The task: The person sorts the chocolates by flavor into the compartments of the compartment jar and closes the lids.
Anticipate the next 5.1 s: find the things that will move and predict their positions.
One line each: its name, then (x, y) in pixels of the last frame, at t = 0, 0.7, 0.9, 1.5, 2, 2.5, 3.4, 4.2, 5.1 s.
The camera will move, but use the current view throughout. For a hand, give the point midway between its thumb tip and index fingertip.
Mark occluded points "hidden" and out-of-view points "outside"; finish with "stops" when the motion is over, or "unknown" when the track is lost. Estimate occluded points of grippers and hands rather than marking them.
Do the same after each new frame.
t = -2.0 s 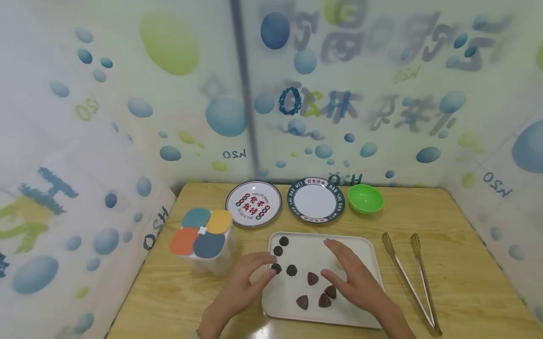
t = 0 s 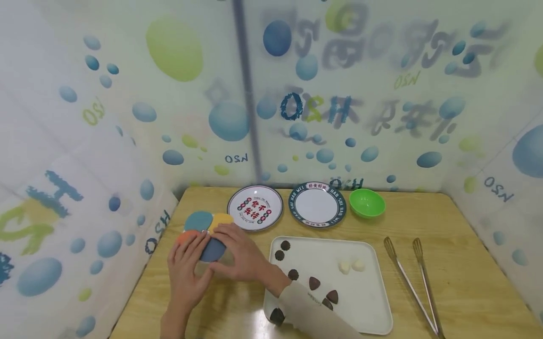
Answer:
left hand: (209, 247) (209, 247) (209, 247) (199, 237) (189, 229) (189, 233) stops
right hand: (207, 249) (211, 243) (212, 242) (212, 240) (210, 240) (212, 240) (269, 239) (361, 239) (409, 276)

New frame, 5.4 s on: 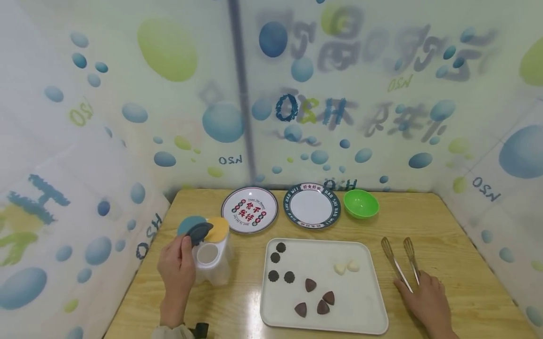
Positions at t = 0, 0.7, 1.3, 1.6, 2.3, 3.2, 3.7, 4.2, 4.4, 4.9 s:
metal tongs: (410, 282) (390, 272) (377, 280) (379, 278) (372, 273) (339, 254) (317, 251) (282, 247) (268, 246) (241, 250)
white chocolate: (354, 266) (354, 266) (354, 266) (354, 263) (347, 254) (315, 235) (291, 235) (257, 234) (245, 232) (215, 239)
right hand: (404, 277) (388, 278) (376, 289) (379, 287) (369, 280) (338, 261) (316, 255) (285, 253) (273, 252) (248, 256)

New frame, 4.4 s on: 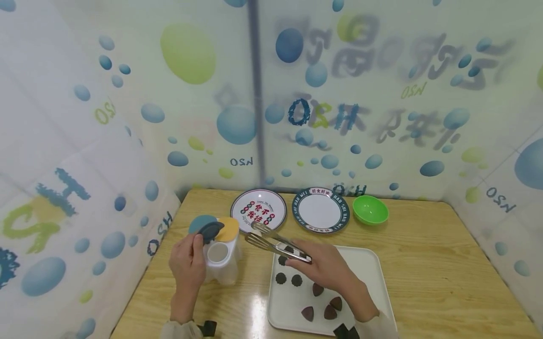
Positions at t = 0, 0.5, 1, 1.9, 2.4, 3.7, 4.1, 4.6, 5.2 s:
metal tongs: (281, 246) (255, 249) (249, 248) (286, 247) (312, 246) (372, 282) (373, 287) (373, 285) (375, 281)
white chocolate: (255, 233) (227, 238) (221, 239) hidden hidden hidden hidden hidden hidden
white chocolate: (347, 274) (347, 274) (347, 274) (347, 274) (347, 274) (347, 274) (347, 274) (348, 272) (340, 263)
right hand: (282, 253) (257, 256) (253, 258) (286, 256) (310, 252) (371, 291) (370, 298) (372, 296) (373, 291)

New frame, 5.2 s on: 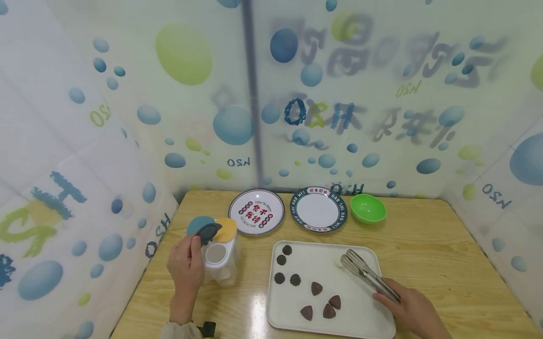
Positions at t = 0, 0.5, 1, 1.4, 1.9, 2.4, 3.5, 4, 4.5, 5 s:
metal tongs: (373, 279) (363, 275) (365, 274) (366, 273) (369, 274) (366, 274) (327, 254) (293, 247) (255, 250) (246, 254)
white chocolate: (339, 262) (340, 261) (340, 261) (340, 261) (340, 261) (341, 257) (297, 234) (262, 231) (221, 240) hidden
right hand: (371, 289) (363, 284) (364, 283) (364, 284) (366, 283) (366, 284) (326, 261) (292, 256) (258, 262) (252, 267)

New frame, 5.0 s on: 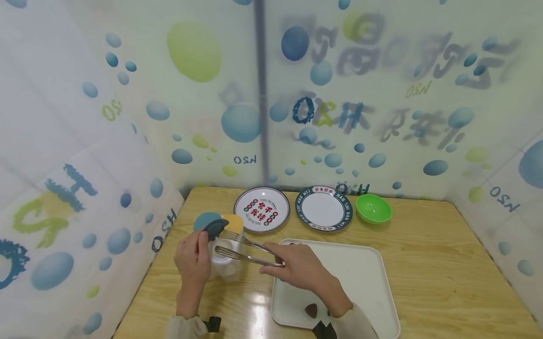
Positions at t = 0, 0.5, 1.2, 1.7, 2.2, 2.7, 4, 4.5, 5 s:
metal tongs: (253, 250) (261, 252) (287, 250) (316, 251) (348, 254) (372, 260) (420, 279) (420, 278) (426, 283)
right hand: (259, 264) (266, 266) (287, 261) (316, 261) (347, 271) (370, 271) (420, 284) (422, 280) (416, 269)

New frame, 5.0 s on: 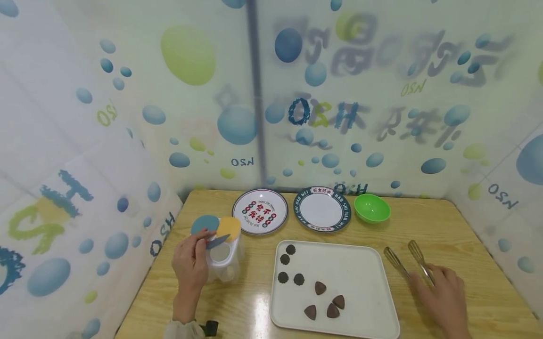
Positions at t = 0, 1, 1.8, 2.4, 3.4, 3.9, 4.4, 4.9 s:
left hand: (201, 235) (204, 233) (204, 235) (210, 243) (207, 247) (206, 246) (195, 238) (189, 226)
right hand: (415, 269) (317, 248) (232, 229) (225, 229) (227, 230) (220, 219) (226, 222) (234, 231)

